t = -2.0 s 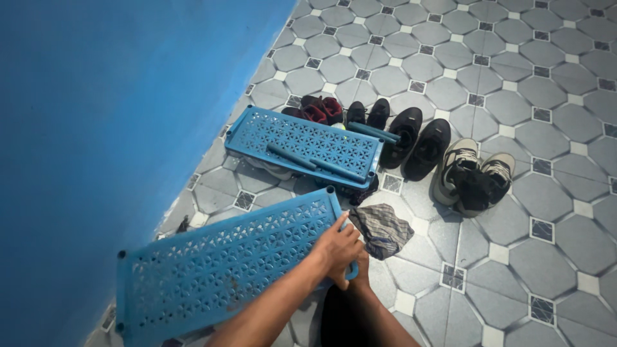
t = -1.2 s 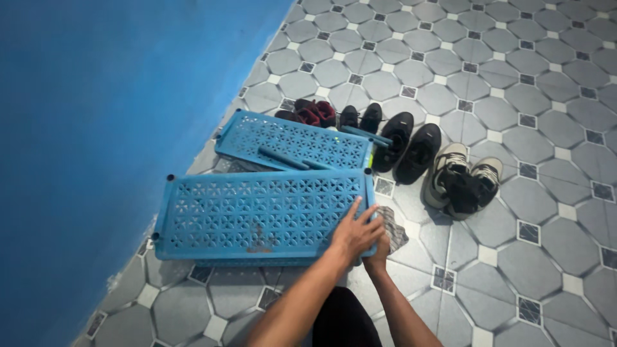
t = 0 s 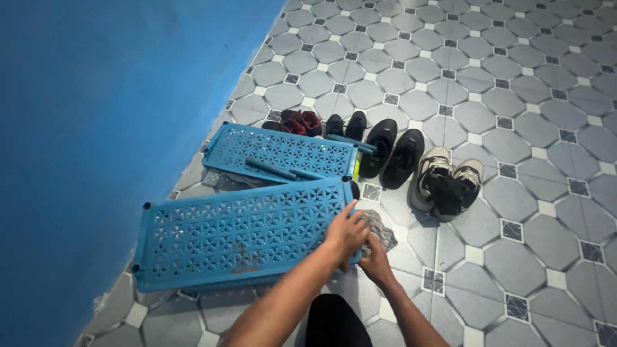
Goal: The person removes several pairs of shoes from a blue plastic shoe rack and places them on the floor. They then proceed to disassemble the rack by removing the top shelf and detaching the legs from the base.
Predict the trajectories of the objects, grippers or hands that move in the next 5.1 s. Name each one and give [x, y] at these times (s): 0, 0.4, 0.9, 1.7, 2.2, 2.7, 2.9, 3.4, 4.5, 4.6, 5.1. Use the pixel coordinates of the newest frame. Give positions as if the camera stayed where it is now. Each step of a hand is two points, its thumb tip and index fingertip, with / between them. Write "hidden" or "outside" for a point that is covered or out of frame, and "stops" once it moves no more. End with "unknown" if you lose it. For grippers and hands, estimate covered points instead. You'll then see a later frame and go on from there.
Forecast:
blue perforated plastic shelf with a brown stain: [247, 233] [239, 233] [241, 231] [258, 232] [264, 225] [263, 222] [264, 224] [263, 223] [254, 222] [251, 228] [256, 226]
blue plastic rack base with four legs: [253, 281] [251, 281] [251, 280] [251, 280] [251, 280] [243, 281] [245, 279] [247, 279] [242, 279] [240, 281] [246, 279]
left hand: [348, 263]/[368, 225] [335, 271]/[358, 227] [347, 262]/[343, 204] [198, 232]/[161, 207] [152, 263]/[148, 242] [158, 272]/[160, 257] [159, 271]/[163, 259] [162, 271]/[168, 259] [160, 270]/[161, 262] [161, 270]/[160, 263] [162, 264]/[165, 251]
right hand: [352, 254]/[358, 235] [361, 253]/[363, 242] [374, 207]/[377, 194] [193, 205]/[193, 184] [147, 259]/[134, 245] [145, 274]/[161, 256] [147, 275]/[158, 256] [142, 274]/[155, 256] [142, 272]/[159, 259] [143, 273]/[153, 260] [141, 218]/[146, 216]

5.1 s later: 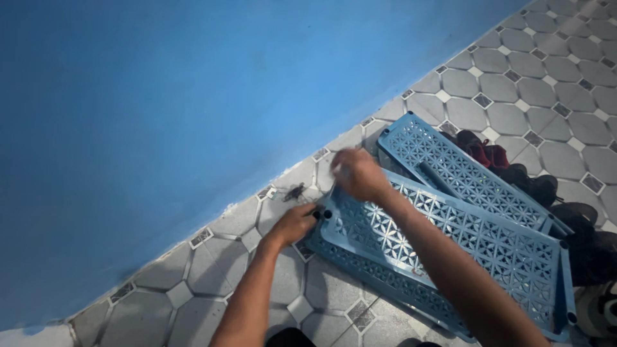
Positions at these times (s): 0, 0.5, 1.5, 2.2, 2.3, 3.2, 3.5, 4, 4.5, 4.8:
blue perforated plastic shelf with a brown stain: [443, 246] [441, 241] [453, 206] [508, 176] [558, 171] [525, 160] [502, 174] [487, 181] [459, 189] [459, 192]
blue plastic rack base with four legs: [386, 283] [388, 287] [390, 274] [385, 261] stops
left hand: [317, 219]/[320, 209] [334, 178]/[334, 159] [339, 173]/[341, 163] [365, 117]/[393, 122] [396, 126]/[414, 120] [408, 126]/[412, 125] [388, 115]/[400, 124] [363, 123]/[370, 136] [376, 148]/[384, 163] [393, 169]/[392, 180]
right hand: [335, 173]/[335, 173] [347, 154]/[356, 161] [371, 119]/[376, 131] [494, 24]/[474, 41] [521, 11]/[501, 19] outside outside/[602, 241] [598, 238]/[575, 235] [540, 243]/[527, 246] [537, 250]/[537, 251]

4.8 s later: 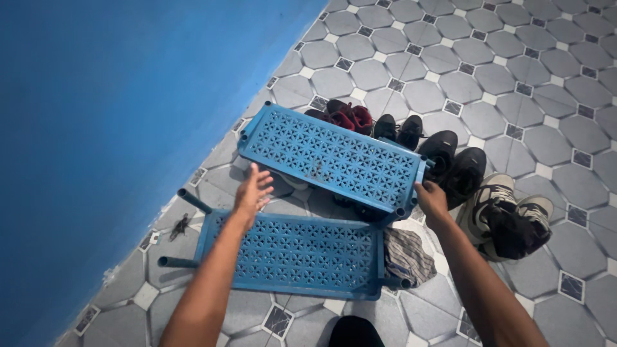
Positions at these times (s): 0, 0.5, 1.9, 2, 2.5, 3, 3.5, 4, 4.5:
blue plastic rack base with four legs: [291, 254] [291, 254] [291, 252] [291, 253] [282, 255] [273, 241] [272, 237] stops
left hand: [253, 167]/[267, 173] [312, 226]/[310, 230] [357, 283]/[379, 266] [357, 283]/[380, 266] [352, 291]/[367, 267] [343, 284]/[348, 253] [339, 283]/[350, 258] [350, 292]/[350, 265] [349, 276]/[359, 247]
right hand: [417, 183]/[420, 182] [410, 270]/[394, 250] [377, 276]/[378, 282] [377, 277]/[378, 282] [371, 269]/[376, 284] [357, 250]/[356, 263] stops

